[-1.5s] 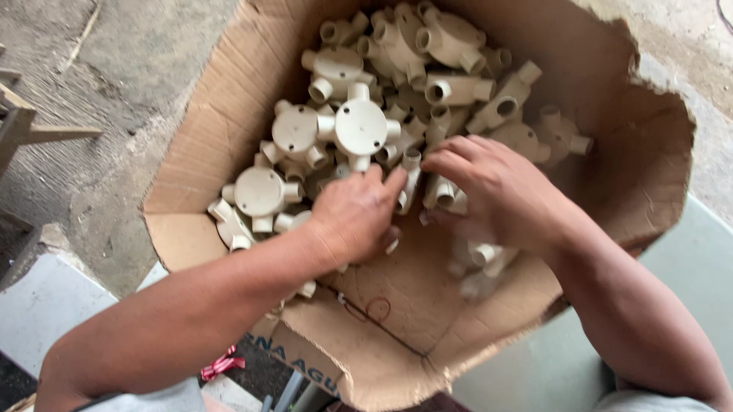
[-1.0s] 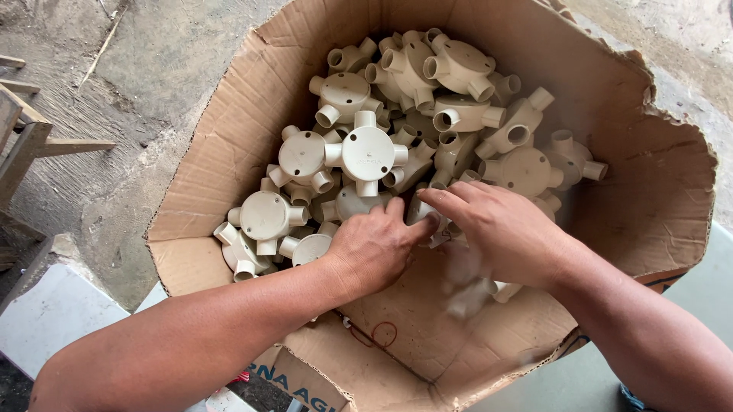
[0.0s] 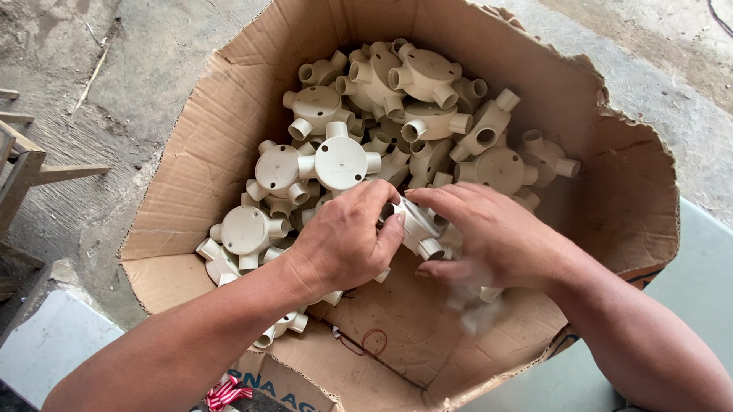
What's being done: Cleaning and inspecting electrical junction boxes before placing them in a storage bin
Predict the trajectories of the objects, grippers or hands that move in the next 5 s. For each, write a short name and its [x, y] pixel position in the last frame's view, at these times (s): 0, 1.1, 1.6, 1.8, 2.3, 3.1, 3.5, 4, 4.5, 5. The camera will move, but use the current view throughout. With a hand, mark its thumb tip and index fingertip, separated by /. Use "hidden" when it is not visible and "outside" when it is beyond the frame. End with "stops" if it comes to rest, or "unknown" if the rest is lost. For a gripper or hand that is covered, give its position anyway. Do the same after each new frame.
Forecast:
white round four-way junction box: [417, 228] outside outside outside outside [659, 374] [647, 364] [657, 361] stops
left hand: [396, 213]/[397, 203] outside/[535, 375] outside outside outside [613, 393]/[677, 345] [613, 386]/[676, 331] [622, 383]/[677, 331] [611, 367]/[669, 326] [618, 380]/[668, 329]
right hand: [425, 277]/[409, 197] outside/[585, 409] outside outside outside outside [655, 371]/[661, 364] [652, 374]/[657, 377] [641, 379]/[646, 366] [661, 371]/[665, 366]

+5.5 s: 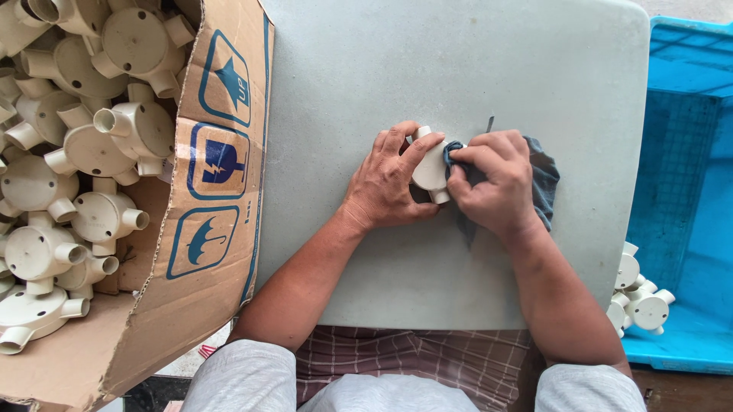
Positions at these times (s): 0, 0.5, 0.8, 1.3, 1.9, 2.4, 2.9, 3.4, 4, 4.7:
white round four-way junction box: [429, 166] [430, 166] [429, 157] [429, 158] [430, 158] [426, 166] [429, 164] [434, 161] [436, 162] [444, 168]
dark blue cloth rag: [529, 185] [527, 184] [526, 187] [529, 184] [529, 183] [527, 184] [530, 185] [537, 188] [535, 184] [544, 185]
left hand: [431, 206]/[439, 139] [433, 203]/[435, 136] [423, 191]/[431, 131] [419, 200]/[435, 130] [429, 203]/[432, 133] [435, 204]/[424, 144] [441, 203]/[427, 137] [426, 199]/[439, 133] [435, 205]/[431, 135] [425, 209]/[433, 152]
right hand: [458, 167]/[453, 157] [451, 167]/[449, 154] [430, 189]/[428, 180] [443, 167]/[441, 154] [440, 170]/[433, 161] [446, 167]/[447, 155] [455, 160]/[452, 151] [464, 158]/[461, 147] [446, 173]/[445, 165] [467, 158]/[466, 152]

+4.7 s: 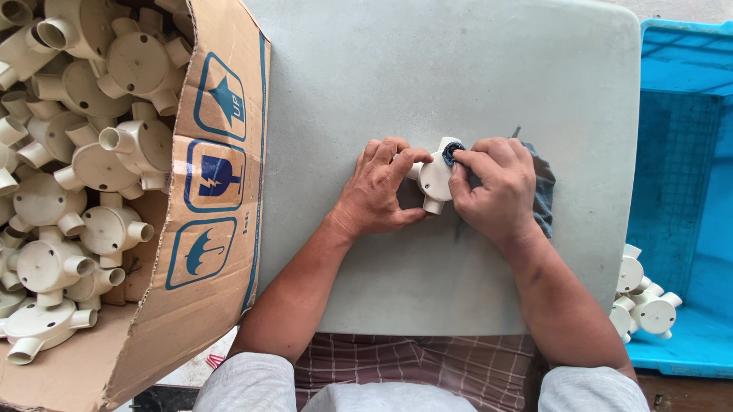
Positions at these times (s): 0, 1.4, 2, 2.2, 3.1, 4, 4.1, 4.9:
white round four-way junction box: [439, 175] [422, 179] [427, 177] [422, 170] [423, 180] stops
dark blue cloth rag: [538, 189] [528, 189] [528, 190] [525, 188] [486, 200] [476, 203] [484, 202] [492, 208]
left hand: [421, 216]/[427, 159] [427, 213]/[417, 159] [421, 219]/[425, 150] [431, 211]/[420, 143] [422, 225]/[430, 156] [425, 224]/[429, 147] [429, 220]/[426, 148] [427, 223]/[432, 151]
right hand: [460, 164]/[458, 159] [447, 166]/[446, 161] [444, 175]/[443, 171] [430, 195]/[428, 185] [452, 175]/[447, 162] [463, 168]/[464, 151] [451, 177]/[445, 163] [437, 201]/[431, 192]

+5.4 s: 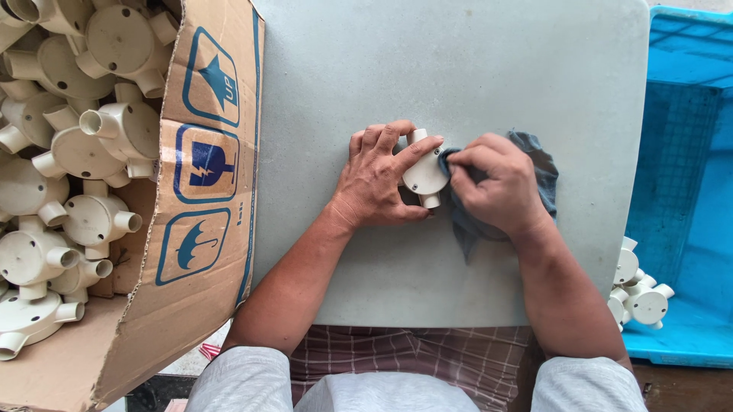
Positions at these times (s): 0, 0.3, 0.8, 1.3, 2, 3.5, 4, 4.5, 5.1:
dark blue cloth rag: [490, 200] [498, 204] [490, 203] [488, 202] [489, 205] [494, 205] [512, 196] [496, 203] [505, 202]
right hand: [455, 165]/[449, 162] [442, 188]/[442, 187] [454, 166]/[453, 164] [454, 165]/[455, 165] [450, 179]/[447, 182] [445, 184]/[444, 185] [449, 188]/[440, 186] [452, 173]/[448, 171] [447, 189]/[447, 191]

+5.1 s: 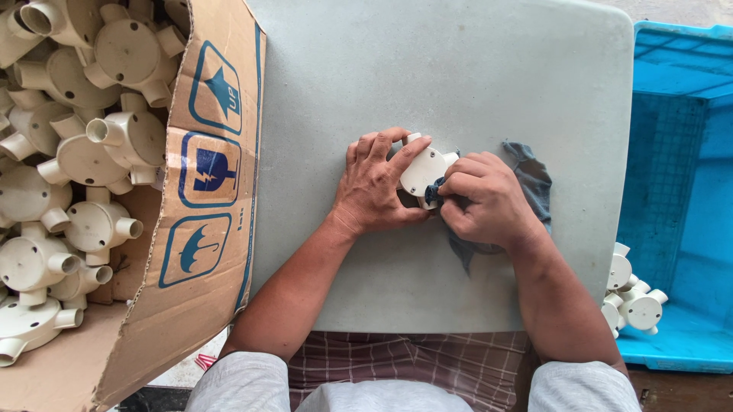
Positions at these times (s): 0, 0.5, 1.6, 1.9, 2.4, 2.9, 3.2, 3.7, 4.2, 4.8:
white round four-way junction box: [423, 171] [415, 163] [411, 151] stops
dark blue cloth rag: [498, 208] [518, 195] [495, 205] [493, 197] [490, 195] [488, 201] stops
left hand: [425, 215]/[427, 143] [432, 205]/[412, 133] [431, 184]/[428, 134] [432, 182]/[427, 132] [409, 189]/[425, 131] [409, 194]/[421, 132] [413, 194]/[421, 131] stops
right hand: [442, 196]/[443, 198] [433, 185]/[426, 172] [449, 189]/[444, 187] [438, 178]/[436, 163] [436, 177]/[432, 176] [431, 180]/[430, 179] [462, 166]/[460, 160] [439, 173]/[441, 166] stops

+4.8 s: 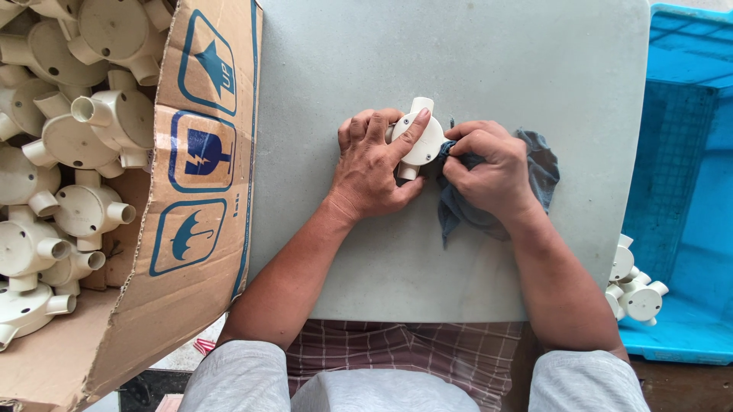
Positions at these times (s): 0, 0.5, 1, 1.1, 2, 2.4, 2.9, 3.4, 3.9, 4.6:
dark blue cloth rag: [488, 192] [489, 195] [491, 194] [491, 193] [491, 210] [490, 210] [492, 209] [491, 195] stops
left hand: [417, 185]/[428, 115] [415, 191]/[429, 118] [429, 194]/[427, 118] [430, 195]/[428, 116] [426, 182]/[420, 110] [423, 185]/[418, 109] [425, 183]/[416, 106] [418, 171]/[427, 119] [419, 163]/[418, 122] [423, 179]/[424, 134]
right hand: [447, 157]/[451, 154] [448, 159]/[455, 161] [469, 147]/[468, 149] [465, 153]/[465, 153] [441, 179]/[437, 178] [446, 181]/[438, 181] [447, 175]/[443, 174] [445, 153]/[444, 151] [436, 170]/[434, 164] [445, 165]/[449, 156]

